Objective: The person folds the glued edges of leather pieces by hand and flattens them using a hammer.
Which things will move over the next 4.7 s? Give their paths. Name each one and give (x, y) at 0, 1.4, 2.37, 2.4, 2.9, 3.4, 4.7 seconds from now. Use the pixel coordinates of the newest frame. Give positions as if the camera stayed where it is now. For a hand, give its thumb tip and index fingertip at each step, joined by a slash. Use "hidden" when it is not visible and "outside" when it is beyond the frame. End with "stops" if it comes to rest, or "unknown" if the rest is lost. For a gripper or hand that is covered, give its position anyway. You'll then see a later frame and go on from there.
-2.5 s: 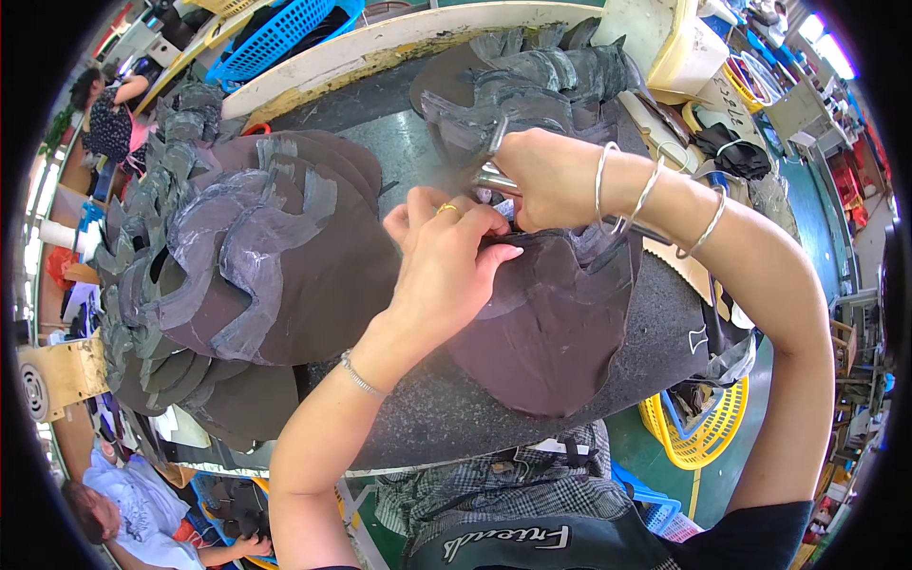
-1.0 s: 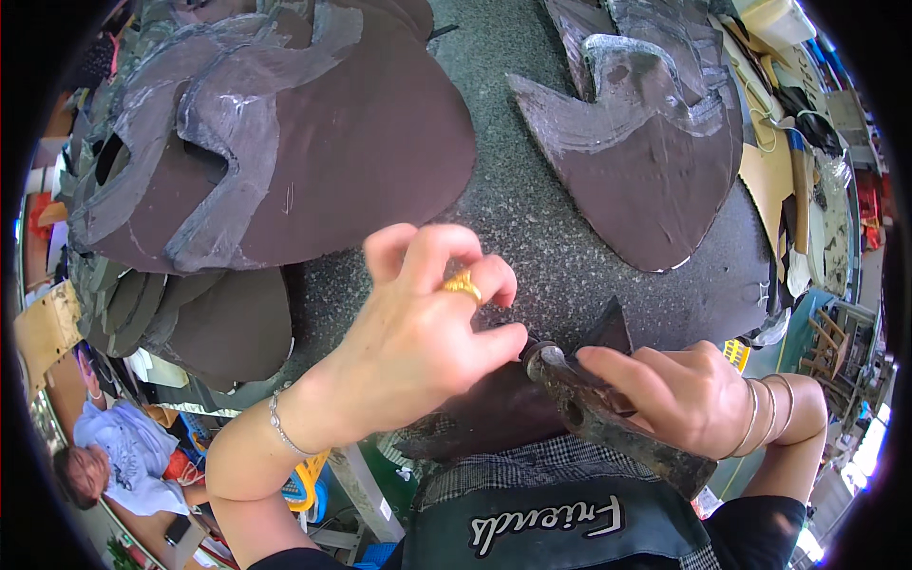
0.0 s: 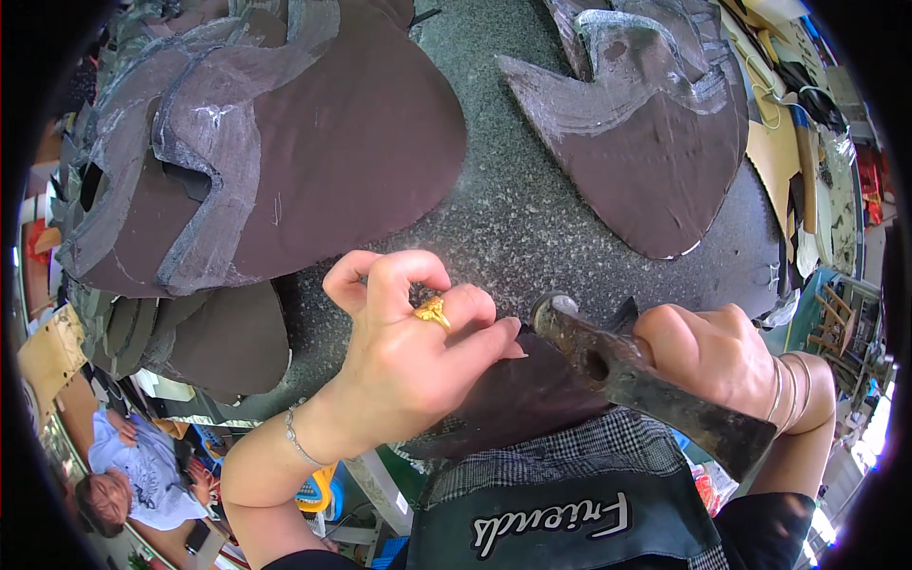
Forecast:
metal hammer: (634, 379) (599, 377) (617, 329) (598, 349) (569, 348) (564, 353) (515, 394)
brown leather piece with glued edge: (516, 392) (515, 400) (521, 371) (517, 374) (524, 391) (521, 386) (519, 409)
left hand: (493, 357)/(510, 331) (466, 372)/(474, 348) (446, 339)/(445, 311) (448, 343)/(441, 306) (446, 365)/(440, 336) (429, 365)/(426, 346) (440, 391)/(435, 376)
right hand: (617, 369)/(655, 357) (581, 368)/(618, 342) (608, 335)/(606, 320) (602, 341)/(603, 321) (574, 337)/(568, 304) (560, 346)/(563, 316) (520, 350)/(525, 339)

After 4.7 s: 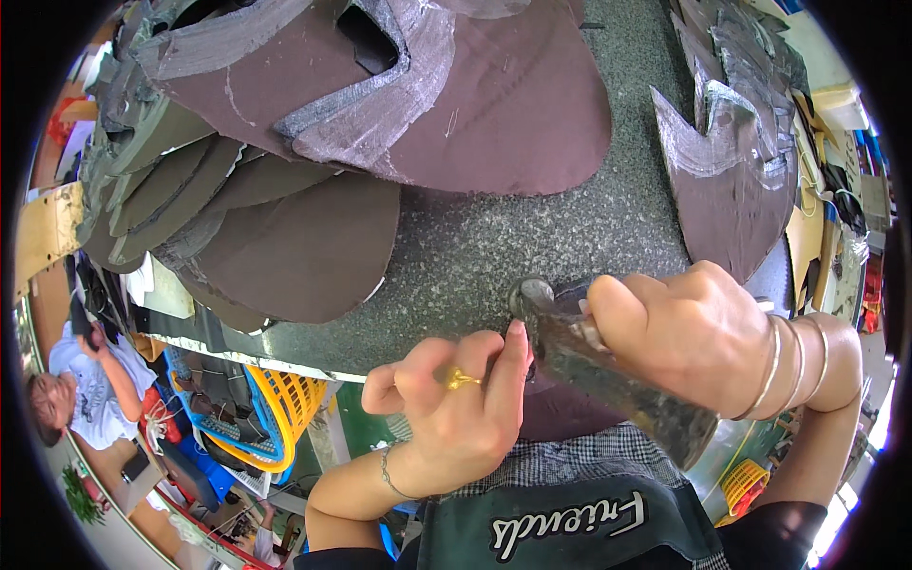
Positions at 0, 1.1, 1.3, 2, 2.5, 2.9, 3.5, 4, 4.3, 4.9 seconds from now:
metal hammer: (601, 370) (842, 201) (804, 106) (812, 114) (670, 404) (674, 405) (688, 382) (677, 361) (677, 356) (670, 343)
brown leather piece with glued edge: (563, 399) (488, 96) stops
brown leather piece with glued edge: (727, 182) (727, 182) (712, 187) (681, 370) (569, 376) (566, 374) (563, 386) stops
left hand: (501, 364)/(507, 347) (674, 70)/(716, 40) (699, 80)/(698, 66) (672, 309)/(671, 289) (593, 346)/(610, 261) (604, 288)/(598, 259) (562, 333)/(591, 311) (554, 325)/(578, 296) (549, 330)/(575, 308) (528, 332)/(561, 310)
right hand: (609, 333)/(629, 319) (825, 211)/(827, 192) (787, 121)/(784, 114) (788, 131)/(787, 123) (669, 392)/(694, 380) (670, 394)/(692, 380) (674, 387)/(688, 359) (656, 352)/(691, 333) (657, 349)/(694, 338) (656, 339)/(685, 318)

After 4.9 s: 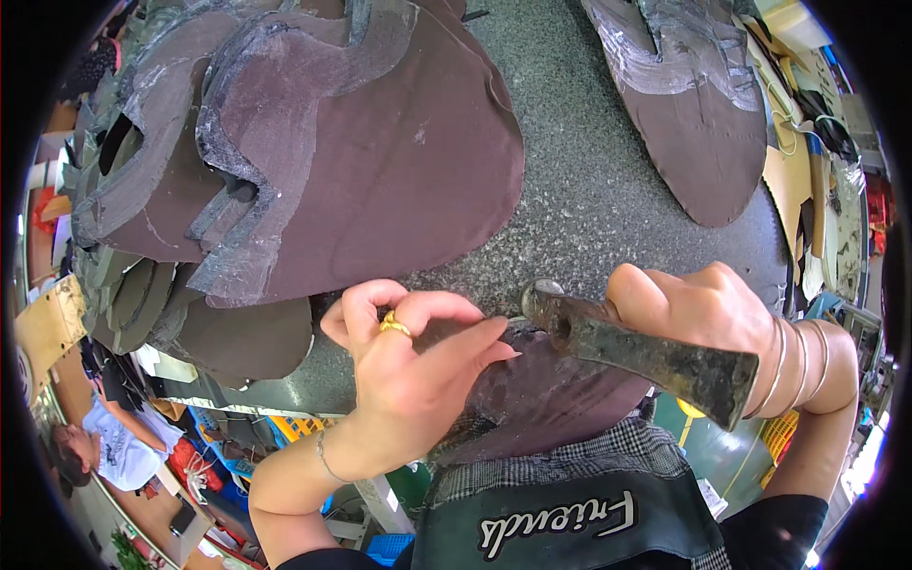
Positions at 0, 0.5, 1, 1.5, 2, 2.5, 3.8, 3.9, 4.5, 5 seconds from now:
metal hammer: (627, 346) (603, 372) (603, 372) (638, 354) (635, 351) (620, 338) (574, 388) (556, 388) (537, 447) (742, 327)
brown leather piece with glued edge: (544, 396) (538, 404) (539, 406) (548, 385) (559, 387) (554, 384) (551, 405) (547, 409) (563, 414) (587, 328)
left hand: (478, 352)/(499, 329) (481, 365)/(492, 339) (467, 378)/(479, 353) (482, 335)/(493, 317) (468, 355)/(482, 337) (464, 362)/(461, 343) (490, 386)/(481, 371) (489, 387)/(481, 373) (506, 421)/(504, 410) (497, 305)/(517, 300)
right hand: (612, 342)/(638, 318) (592, 354)/(627, 328) (588, 362)/(615, 332) (638, 351)/(644, 328) (636, 351)/(639, 326) (603, 361)/(613, 317) (557, 350)/(577, 337) (554, 354)/(573, 338) (552, 380)/(551, 369) (730, 333)/(736, 312)

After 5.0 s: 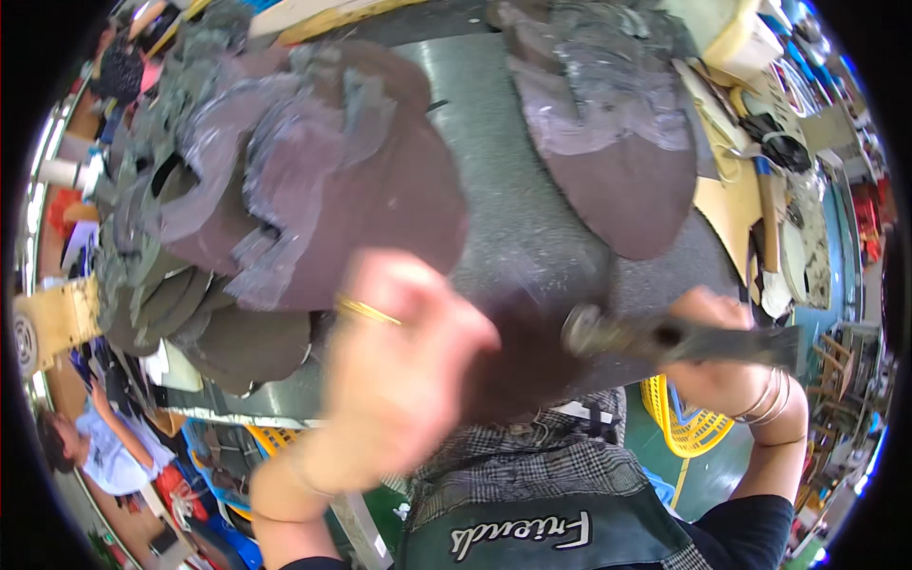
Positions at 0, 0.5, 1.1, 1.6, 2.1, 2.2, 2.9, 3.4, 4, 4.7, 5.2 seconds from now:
metal hammer: (677, 341) (679, 61) (705, 67) (675, 351) (590, 409) (587, 404) (576, 367) (561, 368) (539, 379) (573, 356) (571, 303)
brown leather piece with glued edge: (530, 349) (348, 196) stops
brown leather piece with glued edge: (620, 171) (621, 159) (596, 229) (537, 406) (493, 406) (494, 410) (499, 403) (500, 407) (497, 416) (508, 403) (501, 384)
left hand: (445, 320)/(454, 313) (651, 244)/(678, 178) (571, 199)/(595, 131) (472, 339)/(474, 331) (471, 367)/(477, 326) (475, 365)/(480, 337) (466, 372)/(469, 341) (460, 372)/(470, 351) (457, 388)/(454, 363) (438, 384)/(444, 370) (436, 365)/(439, 342)
right hand: (667, 348)/(667, 326) (674, 80)/(686, 71) (683, 85)/(694, 84) (652, 364)/(665, 350) (579, 413)/(576, 378) (585, 406)/(578, 369) (556, 378)/(574, 343) (542, 362)/(550, 331) (529, 365)/(547, 343) (569, 362)/(561, 341) (554, 325)/(539, 305)

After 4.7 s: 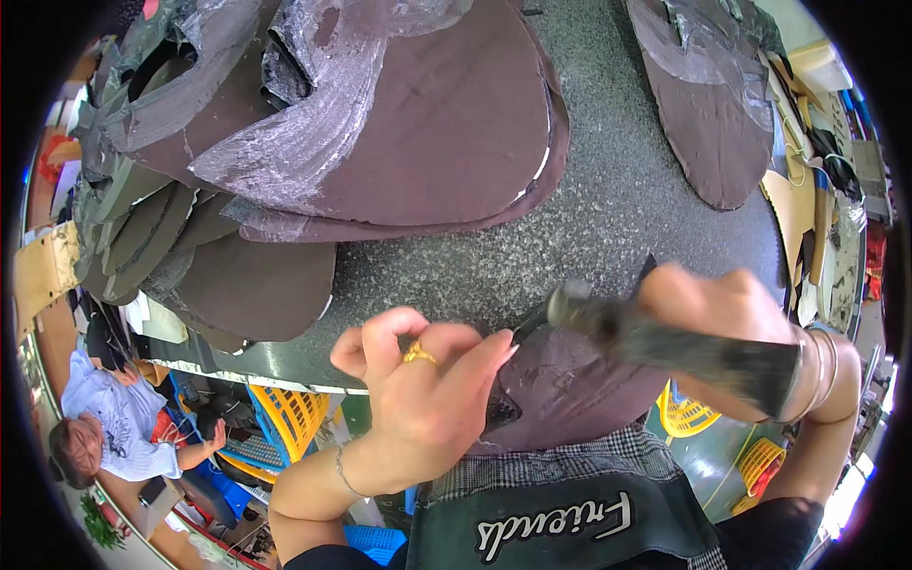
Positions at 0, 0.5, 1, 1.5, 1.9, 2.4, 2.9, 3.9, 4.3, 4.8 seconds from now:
metal hammer: (658, 341) (673, 281) (643, 298) (591, 334) (594, 333) (556, 380) (692, 326) (736, 23) (743, 36) (758, 34)
brown leather piece with glued edge: (570, 385) (564, 361) (564, 364) (552, 384) (563, 383) (548, 409) (604, 364) (614, 13) stops
brown leather piece with glued edge: (710, 114) (710, 114) (710, 114) (710, 114) (710, 114) (710, 114) (710, 114) (711, 99) (654, 118) (666, 128)
left hand: (483, 354)/(497, 340) (480, 330)/(494, 304) (477, 332)/(481, 301) (489, 351)/(475, 328) (503, 358)/(489, 337) (480, 375)/(484, 360) (554, 365)/(553, 358) (710, 169)/(730, 136) (673, 34)/(670, 24) (730, 71)/(693, 50)
right hand: (650, 346)/(651, 322) (646, 302)/(642, 278) (634, 298)/(637, 277) (578, 331)/(595, 294) (574, 329)/(594, 292) (557, 332)/(566, 312) (685, 338)/(703, 315) (731, 49)/(740, 44) (727, 55)/(736, 52) (742, 43)/(747, 35)

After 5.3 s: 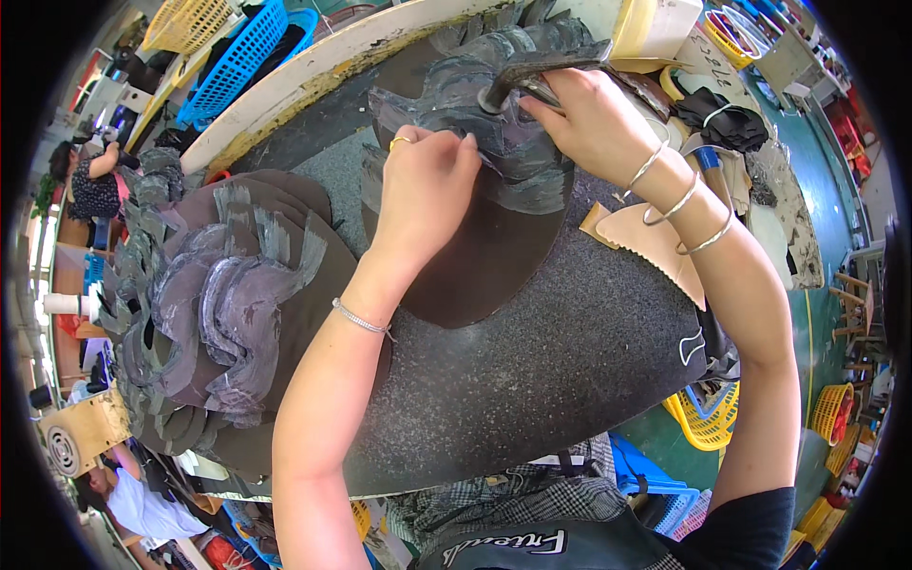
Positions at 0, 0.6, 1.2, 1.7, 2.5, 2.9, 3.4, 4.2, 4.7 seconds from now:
metal hammer: (539, 71) (510, 79) (556, 70) (571, 443) (521, 445) (503, 457) (489, 456) (480, 454) (518, 419)
brown leather piece with glued edge: (482, 228) (476, 232) (492, 335) (491, 470) (459, 473) (467, 480) (470, 485) (476, 485) (468, 463)
left hand: (475, 143)/(462, 164) (475, 150)/(472, 166) (436, 292)/(413, 314) (463, 463)/(433, 424) (427, 449)/(431, 433) (430, 446)/(425, 429) (429, 455)/(424, 438) (425, 466)/(421, 451) (413, 442)/(404, 421)
right hand: (525, 107)/(532, 83) (462, 121)/(494, 108) (526, 87)/(538, 79) (551, 441)/(539, 405) (511, 452)/(512, 430) (485, 449)/(509, 437) (478, 445)/(485, 428) (470, 441)/(469, 430) (526, 432)/(480, 408)

